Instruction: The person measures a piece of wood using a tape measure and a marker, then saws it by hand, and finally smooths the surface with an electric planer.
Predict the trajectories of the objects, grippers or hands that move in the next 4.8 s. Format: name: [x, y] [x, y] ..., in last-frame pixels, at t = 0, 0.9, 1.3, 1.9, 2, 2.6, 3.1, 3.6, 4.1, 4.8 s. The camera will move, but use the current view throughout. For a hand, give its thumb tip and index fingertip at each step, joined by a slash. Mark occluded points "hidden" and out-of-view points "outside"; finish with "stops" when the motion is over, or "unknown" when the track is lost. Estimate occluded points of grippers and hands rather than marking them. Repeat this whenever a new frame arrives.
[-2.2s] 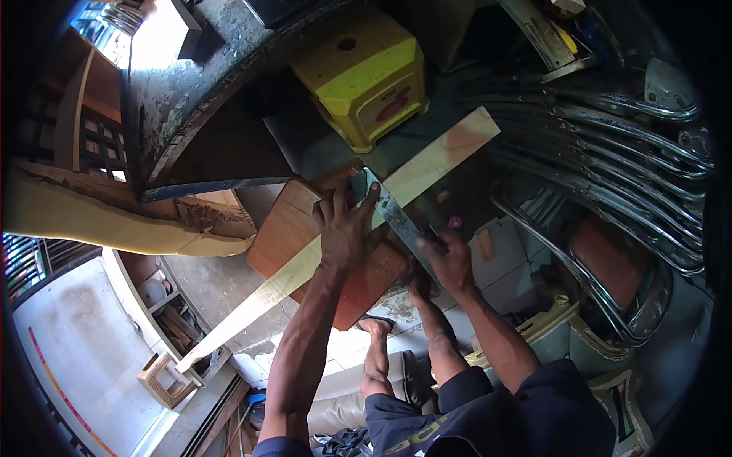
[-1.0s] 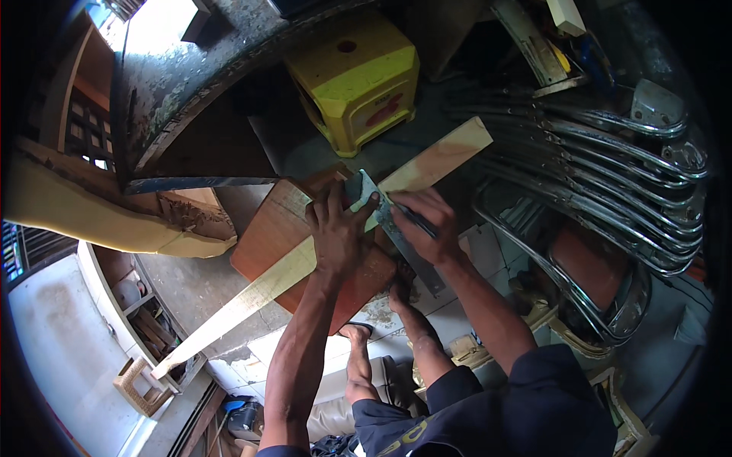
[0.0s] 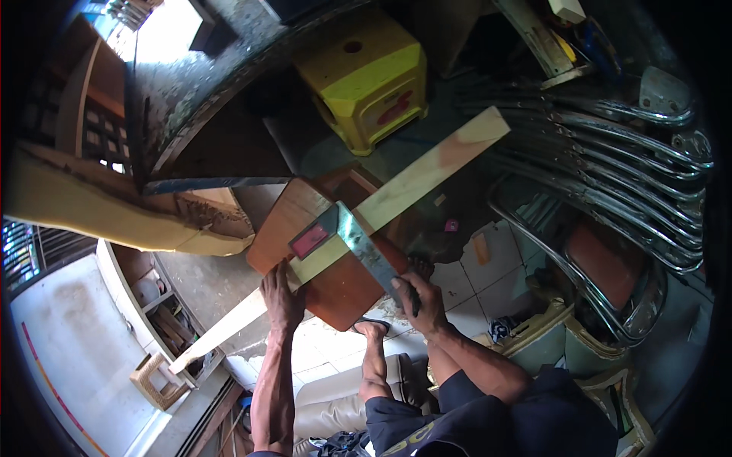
long wooden plank: [315, 263] [241, 311] [241, 311] [241, 311] [241, 311] [241, 311] [362, 228] [369, 213] [310, 248] [291, 237]
metal try square: [363, 246] [328, 273] [331, 267] [336, 275] [336, 275] [351, 260] [482, 230] [475, 208] stops
black marker pen: [414, 297] [370, 301] [375, 297] [347, 268] [344, 269] [398, 308] hidden hidden hidden hidden
hand saw with blue handle: [597, 46] [597, 46] [597, 46] [597, 46] [597, 46] [597, 46] [597, 46] [597, 46] [598, 24] [492, 337]
left hand: [303, 287]/[283, 260] [318, 278]/[303, 236] [323, 274]/[308, 236] [324, 274]/[312, 239] [325, 273]/[312, 238] [329, 278]/[300, 252] [335, 262]/[315, 230] [325, 239]/[310, 216] [349, 191]/[344, 198] [358, 192]/[357, 196]
right hand: [394, 284]/[399, 283] [356, 297]/[359, 293] [361, 294]/[365, 287] [328, 260]/[332, 252] [327, 260]/[330, 253] [380, 293]/[389, 289] [477, 241]/[482, 242] [545, 165]/[549, 146] [591, 39]/[600, 37] [502, 404]/[518, 397]

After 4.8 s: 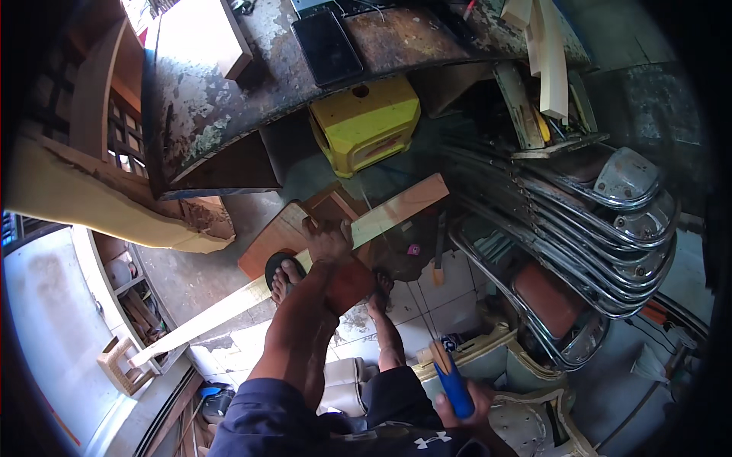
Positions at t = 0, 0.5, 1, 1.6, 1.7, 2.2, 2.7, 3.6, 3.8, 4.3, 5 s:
long wooden plank: [300, 263] [297, 261] [299, 256] [293, 254] [295, 253] [294, 248] [295, 245] [300, 244] [282, 252] [287, 249] [281, 252]
hand saw with blue handle: [437, 348] [409, 324] [387, 283] [394, 307] [418, 349] [406, 319] [376, 255] [361, 230] [423, 356] [394, 300] [404, 330]
right hand: [442, 397]/[455, 394] [417, 372]/[430, 370] [404, 334]/[411, 333] [405, 361]/[407, 340] [433, 409]/[435, 387] [418, 376]/[423, 347] [387, 302]/[391, 293] [388, 307]/[393, 297] [422, 382]/[417, 373] [398, 337]/[404, 333] [384, 315]/[388, 309]

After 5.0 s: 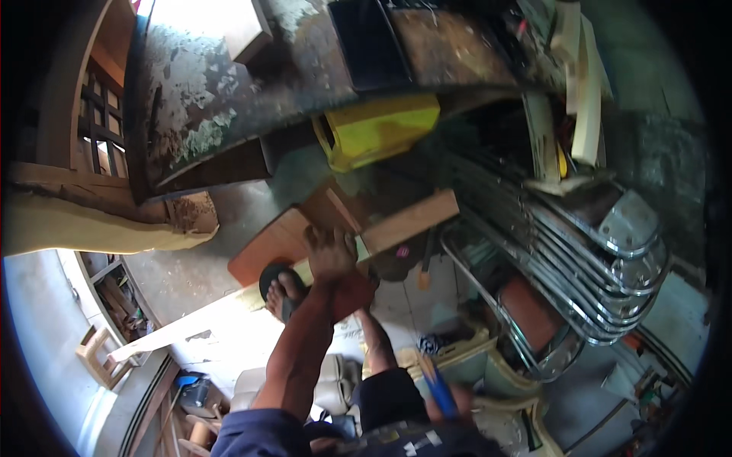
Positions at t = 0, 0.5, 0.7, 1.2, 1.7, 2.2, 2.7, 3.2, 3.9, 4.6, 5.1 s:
long wooden plank: [299, 272] [302, 276] [308, 266] [309, 266] [300, 274] [300, 272] [304, 263] [304, 270] [290, 276] [303, 271] [260, 301]
hand saw with blue handle: [422, 358] [437, 389] [373, 242] [389, 263] [415, 339] [437, 387] [434, 368] [415, 352] [410, 345] [395, 284] [464, 375]
left hand: [348, 230]/[341, 229] [355, 233]/[348, 233] [361, 231]/[353, 229] [361, 232]/[354, 229] [359, 244]/[351, 242] [354, 231]/[345, 232] [356, 239]/[350, 239] [355, 240]/[347, 240] [347, 227]/[340, 226] [355, 234]/[348, 232] [351, 228]/[346, 225]
right hand: [398, 335]/[400, 328] [405, 349]/[407, 340] [395, 317]/[397, 307] [404, 341]/[406, 335] [404, 329]/[406, 320] [435, 410]/[439, 397] [431, 420]/[440, 399] [424, 397]/[424, 376] [417, 389]/[419, 370] [401, 342]/[406, 333] [456, 418]/[464, 416]

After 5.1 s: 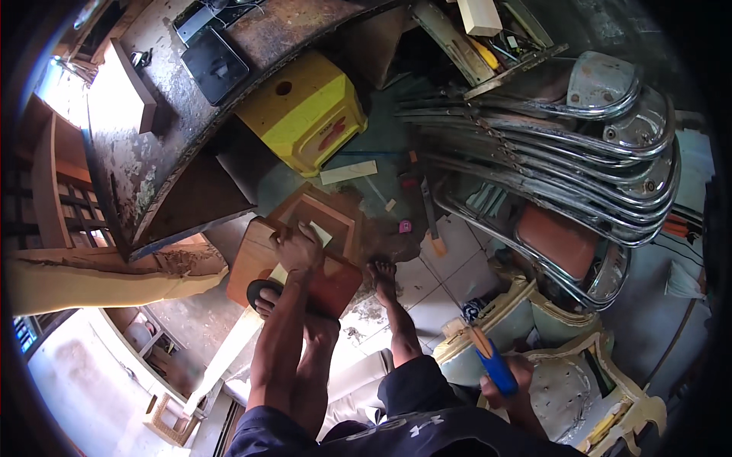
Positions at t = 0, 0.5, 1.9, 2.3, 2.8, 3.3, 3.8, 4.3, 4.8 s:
long wooden plank: [252, 318] [278, 299] [269, 308] [271, 306] [270, 302] [276, 296] [271, 302] stops
hand saw with blue handle: [472, 329] [499, 284] [405, 310] [397, 307] [357, 263] [347, 246] [362, 273] [425, 335] [446, 355]
left hand: [307, 223]/[305, 222] [388, 170]/[377, 162] [324, 225]/[318, 232] [326, 224]/[321, 233] [318, 225]/[312, 227] [322, 227]/[316, 230] stops
right hand: [480, 383]/[489, 377] [508, 389]/[518, 384] [434, 364]/[438, 350] [422, 353]/[429, 351] [389, 328]/[395, 316] [381, 309]/[387, 294] [391, 322]/[398, 311] [427, 364]/[428, 344] [441, 370]/[432, 353]

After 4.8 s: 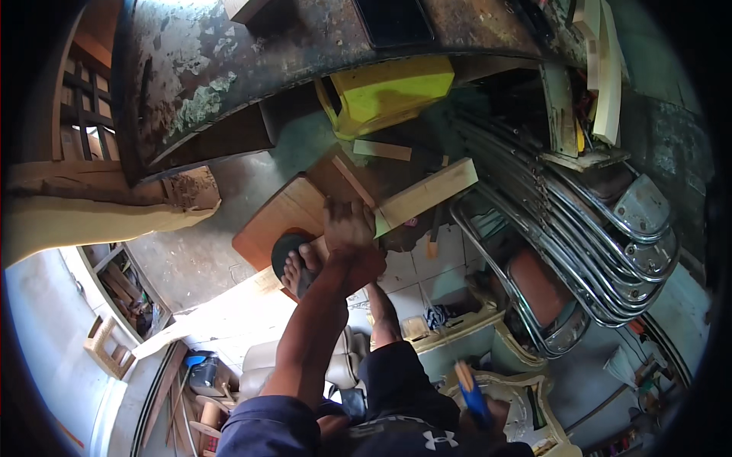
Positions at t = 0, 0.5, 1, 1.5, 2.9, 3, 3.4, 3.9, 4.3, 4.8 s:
long wooden plank: [284, 271] [288, 270] [288, 273] [298, 265] [287, 271] [285, 270] [279, 276] [288, 266] stops
hand saw with blue handle: [459, 364] [449, 345] [423, 292] [399, 227] [402, 264] [438, 337] [428, 323] [446, 344] [442, 332] [445, 344]
right hand: [454, 376]/[445, 359] [443, 376]/[446, 353] [433, 343]/[434, 333] [408, 295]/[415, 289] [414, 308]/[418, 300] [445, 367]/[439, 348] [435, 378]/[440, 353] [443, 390]/[449, 363] [439, 378]/[444, 349] [439, 395]/[446, 364]

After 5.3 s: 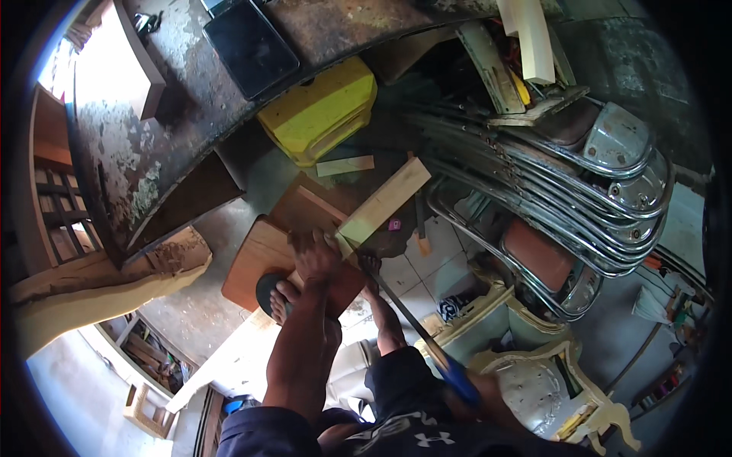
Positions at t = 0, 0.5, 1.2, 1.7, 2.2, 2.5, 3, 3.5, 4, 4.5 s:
long wooden plank: [273, 297] [279, 294] [272, 298] [246, 326] [252, 332] [251, 322] [247, 320] outside outside outside
hand saw with blue handle: [420, 329] [401, 299] [425, 329] [431, 300] [621, 159] [541, 75] [543, 100] hidden hidden hidden
left hand: [325, 233]/[317, 232] [325, 232]/[319, 232] [323, 225]/[314, 224] [315, 231]/[306, 226] [308, 226]/[301, 225] [330, 218]/[322, 225] [333, 225]/[328, 225] outside outside outside
right hand: [435, 376]/[434, 348] [424, 357]/[424, 334] [441, 378]/[439, 349] [450, 343]/[454, 330] [594, 197]/[602, 199] [547, 91]/[552, 83] [474, 264]/[475, 246] [380, 336]/[372, 318] [234, 412]/[224, 399] [263, 358]/[266, 348]

